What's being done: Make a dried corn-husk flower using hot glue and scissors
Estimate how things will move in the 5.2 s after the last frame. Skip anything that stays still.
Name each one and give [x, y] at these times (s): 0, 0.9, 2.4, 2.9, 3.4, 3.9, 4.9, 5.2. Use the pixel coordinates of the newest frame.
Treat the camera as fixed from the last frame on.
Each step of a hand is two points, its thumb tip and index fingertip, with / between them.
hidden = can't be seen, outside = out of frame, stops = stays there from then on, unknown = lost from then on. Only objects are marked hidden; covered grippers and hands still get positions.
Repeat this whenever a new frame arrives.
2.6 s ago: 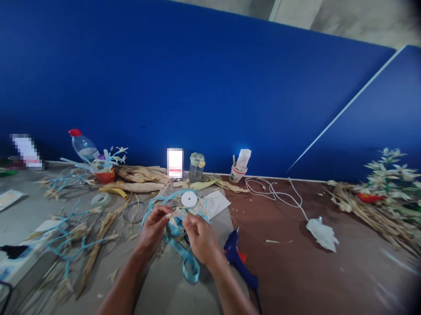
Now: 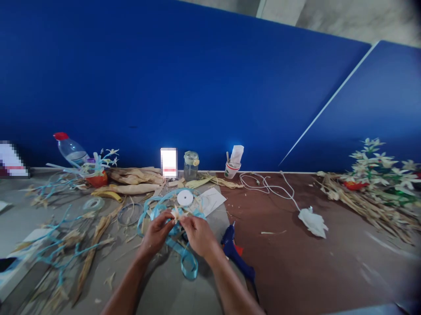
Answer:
dried corn-husk flower: [176, 216] [170, 216] [184, 230] [186, 234] [180, 219] stops
thin wooden stick: hidden [208, 221] [203, 241] [200, 239] [198, 239] stops
left hand: [176, 221]/[176, 221] [173, 220]/[174, 219] [178, 230]/[180, 237] [180, 235]/[184, 239] [176, 222]/[178, 224] [176, 223]/[179, 225] [175, 223]/[176, 230] [177, 224]/[179, 230]
right hand: [181, 216]/[181, 233] [201, 203]/[196, 221] [186, 217]/[188, 224] [183, 221]/[188, 225] [191, 209]/[187, 218] [183, 218]/[190, 222] [183, 218]/[186, 224] [182, 221]/[185, 226]

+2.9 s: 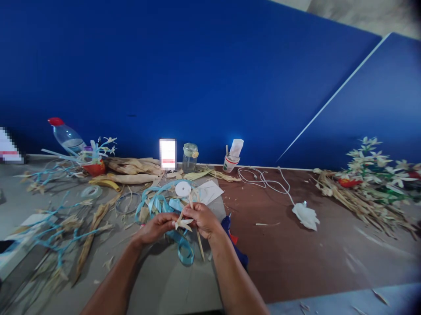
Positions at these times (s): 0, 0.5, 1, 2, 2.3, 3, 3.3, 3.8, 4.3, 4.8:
dried corn-husk flower: [183, 222] [177, 208] [178, 210] [177, 210] [179, 209] stops
left hand: [177, 223]/[181, 227] [173, 211]/[175, 213] [173, 211]/[177, 214] [173, 212]/[174, 218] [175, 212]/[176, 218] [175, 215]/[177, 221] [176, 212]/[178, 214] [172, 208]/[173, 211] stops
right hand: [180, 210]/[185, 214] [188, 199]/[185, 208] [181, 207]/[187, 211] [181, 207]/[183, 213] [179, 210]/[182, 214] [179, 209]/[185, 215] [181, 208]/[184, 214] [184, 209]/[178, 209] [185, 213]/[174, 208] [184, 213]/[171, 210]

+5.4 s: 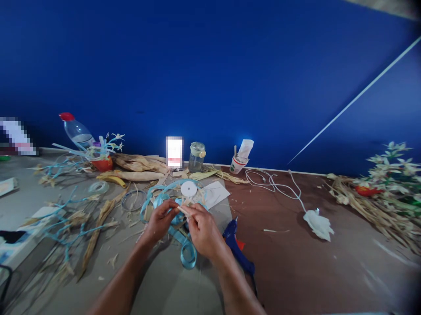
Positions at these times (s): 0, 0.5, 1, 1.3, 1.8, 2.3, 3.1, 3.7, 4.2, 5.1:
left hand: [179, 209]/[180, 211] [181, 210]/[180, 213] [180, 210]/[180, 212] [181, 210]/[181, 214] [181, 210]/[181, 214] [180, 210]/[179, 215] [181, 215]/[184, 213] [186, 218]/[190, 214] [187, 217]/[185, 218] [185, 217]/[184, 219]
right hand: [191, 218]/[177, 207] [192, 219]/[178, 212] [192, 219]/[178, 207] [190, 220]/[178, 210] [192, 219]/[180, 206] [192, 218]/[182, 210] [190, 209]/[189, 217] [194, 208]/[195, 219] [190, 209]/[190, 219] [189, 211]/[191, 222]

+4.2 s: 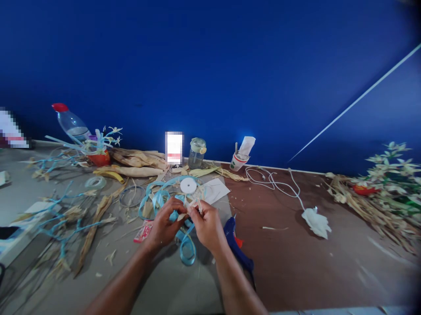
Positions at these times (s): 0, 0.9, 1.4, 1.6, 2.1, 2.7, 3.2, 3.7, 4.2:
left hand: [187, 214]/[184, 215] [184, 214]/[184, 216] [184, 215]/[184, 214] [183, 216]/[185, 215] [183, 217]/[185, 218] [183, 216]/[186, 217] [185, 218]/[185, 221] [186, 219]/[186, 224] [186, 219]/[188, 217]

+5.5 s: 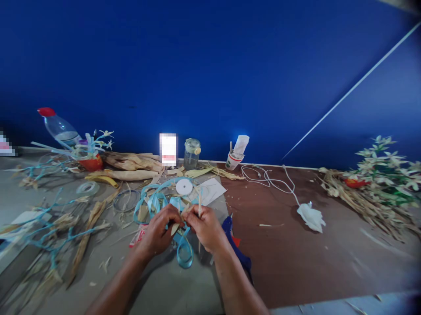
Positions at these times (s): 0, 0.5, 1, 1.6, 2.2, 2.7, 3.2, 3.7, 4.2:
dried corn-husk flower: [181, 219] [184, 212] [188, 210] [185, 212] [184, 213] [181, 213] [182, 208] [179, 211] [176, 206]
thin wooden stick: [199, 223] [204, 223] [206, 223] [203, 225] [202, 222] [200, 226] [203, 219] [206, 229] [205, 213]
left hand: [179, 220]/[180, 225] [184, 224]/[180, 212] [185, 218]/[186, 217] [182, 217]/[184, 220] [180, 216]/[183, 220] [182, 215]/[182, 219] [178, 214]/[180, 215] [180, 214]/[180, 216] [176, 211]/[176, 210]
right hand: [184, 212]/[186, 222] [189, 207]/[190, 217] [191, 208]/[191, 217] [184, 213]/[185, 219] [187, 210]/[187, 218] [189, 206]/[190, 215] [189, 207]/[191, 211] [187, 213]/[185, 217] [198, 200]/[200, 206]

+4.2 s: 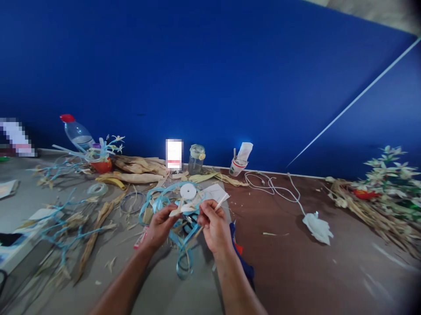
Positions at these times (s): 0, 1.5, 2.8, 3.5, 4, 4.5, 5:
dried corn-husk flower: [181, 209] [165, 201] [179, 213] [175, 212] [184, 222] [186, 224] [186, 220]
thin wooden stick: [209, 217] [194, 242] stops
left hand: [181, 214]/[180, 214] [169, 206]/[168, 207] [179, 217]/[179, 215] [178, 217]/[178, 217] [183, 229]/[183, 226] [184, 231]/[185, 229] [184, 224]/[185, 222]
right hand: [202, 203]/[204, 210] [198, 202]/[199, 192] [191, 218]/[188, 215] [195, 217]/[190, 217] [196, 220]/[189, 223] [196, 222]/[188, 221] [206, 208]/[204, 200]

